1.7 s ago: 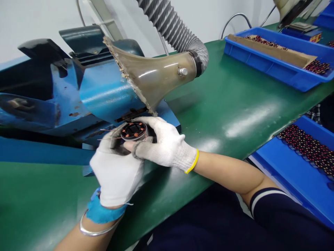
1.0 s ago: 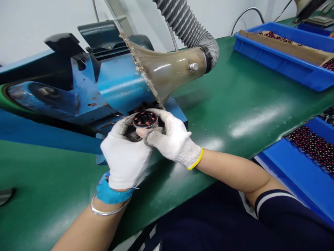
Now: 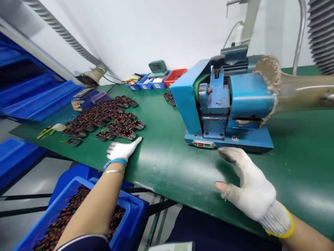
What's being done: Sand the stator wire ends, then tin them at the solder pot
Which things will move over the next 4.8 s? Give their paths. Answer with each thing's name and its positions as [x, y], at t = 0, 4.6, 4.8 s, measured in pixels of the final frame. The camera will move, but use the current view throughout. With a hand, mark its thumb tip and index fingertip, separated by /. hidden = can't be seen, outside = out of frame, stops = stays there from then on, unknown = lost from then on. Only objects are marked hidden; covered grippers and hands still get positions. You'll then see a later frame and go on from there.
right hand: [213, 179]/[217, 152] [210, 173]/[206, 166] [200, 186]/[199, 163]

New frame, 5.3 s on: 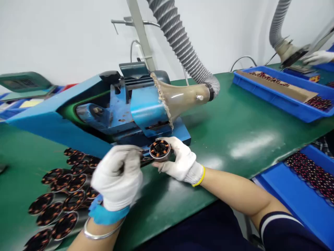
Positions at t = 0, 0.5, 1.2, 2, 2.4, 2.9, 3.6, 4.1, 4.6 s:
copper-wound motor stator: [160, 150] [154, 158] [154, 162] [147, 161] [151, 143] [154, 133] [159, 143] [149, 155] [160, 161]
right hand: [147, 168]/[154, 141] [155, 170]/[149, 148] [159, 171]/[146, 152] [150, 173]/[146, 141] [155, 155]/[152, 134] [145, 148]/[153, 126] [153, 154]/[156, 132] [151, 178]/[144, 139] [171, 127]/[172, 132]

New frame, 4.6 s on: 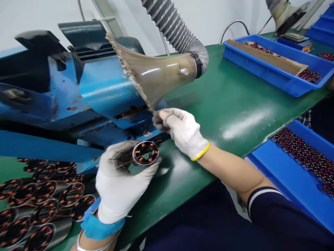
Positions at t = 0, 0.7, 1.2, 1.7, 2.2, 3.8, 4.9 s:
copper-wound motor stator: [146, 153] [151, 154] [134, 130] [133, 124] [131, 123] [128, 124] outside
left hand: [158, 152]/[136, 147] [162, 153]/[145, 147] [153, 130]/[127, 123] unknown
right hand: [152, 113]/[155, 118] [140, 136]/[147, 135] [124, 142]/[133, 128] [127, 136]/[127, 130] [130, 132]/[126, 117] [123, 135]/[125, 127] [124, 183]/[125, 157]

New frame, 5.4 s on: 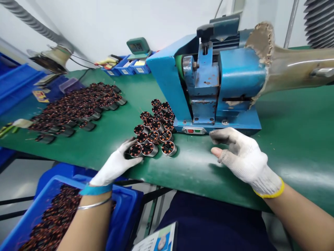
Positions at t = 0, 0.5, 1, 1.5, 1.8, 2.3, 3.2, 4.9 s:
copper-wound motor stator: [136, 151] [179, 145] [250, 117] [253, 116] [253, 129] [235, 130] [238, 131] [273, 121]
left hand: [142, 156]/[136, 142] [183, 146]/[167, 128] [227, 122]/[213, 112] [232, 120]/[219, 112] [231, 132]/[211, 120] [230, 133]/[215, 122] [230, 134]/[210, 119] unknown
right hand: [209, 149]/[209, 137] [194, 162]/[196, 140] [210, 128]/[217, 113] [218, 117]/[221, 111] [210, 146]/[218, 119] [250, 105]/[246, 127] [248, 104]/[249, 115] [224, 122]/[226, 119]

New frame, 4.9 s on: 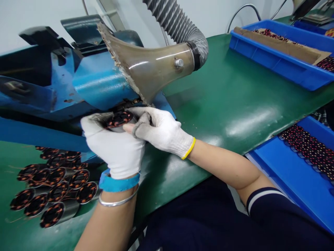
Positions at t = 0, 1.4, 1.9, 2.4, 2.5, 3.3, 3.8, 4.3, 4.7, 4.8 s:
copper-wound motor stator: [120, 120] [121, 116] [110, 157] outside outside hidden hidden hidden hidden hidden
copper-wound motor stator: [58, 212] [58, 212] [58, 212] [58, 212] [58, 212] [129, 157] [126, 113] [133, 131] [127, 136] [134, 137]
right hand: [119, 132]/[127, 126] [97, 122]/[118, 119] [106, 176]/[116, 144] [117, 167]/[125, 148] [119, 163]/[126, 147] [108, 191]/[115, 145] [100, 133]/[126, 114] [113, 149]/[125, 118] [111, 159]/[122, 130] [121, 134]/[132, 130]

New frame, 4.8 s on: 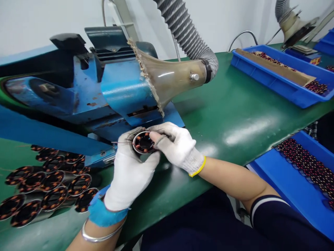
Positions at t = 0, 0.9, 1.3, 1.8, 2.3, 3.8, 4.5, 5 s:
copper-wound motor stator: [145, 143] [143, 124] [144, 123] [143, 120] [140, 120] [131, 124] outside hidden
left hand: [157, 148]/[140, 131] [156, 125]/[140, 121] [154, 124]/[138, 122] [154, 121]/[137, 122] [152, 122]/[135, 123] [145, 126]/[122, 130] unknown
right hand: [137, 140]/[144, 135] [129, 128]/[141, 121] [128, 126]/[141, 120] [133, 117]/[144, 121] [130, 118]/[140, 124] [125, 129]/[134, 124] [125, 187]/[133, 161] [126, 177]/[135, 157]

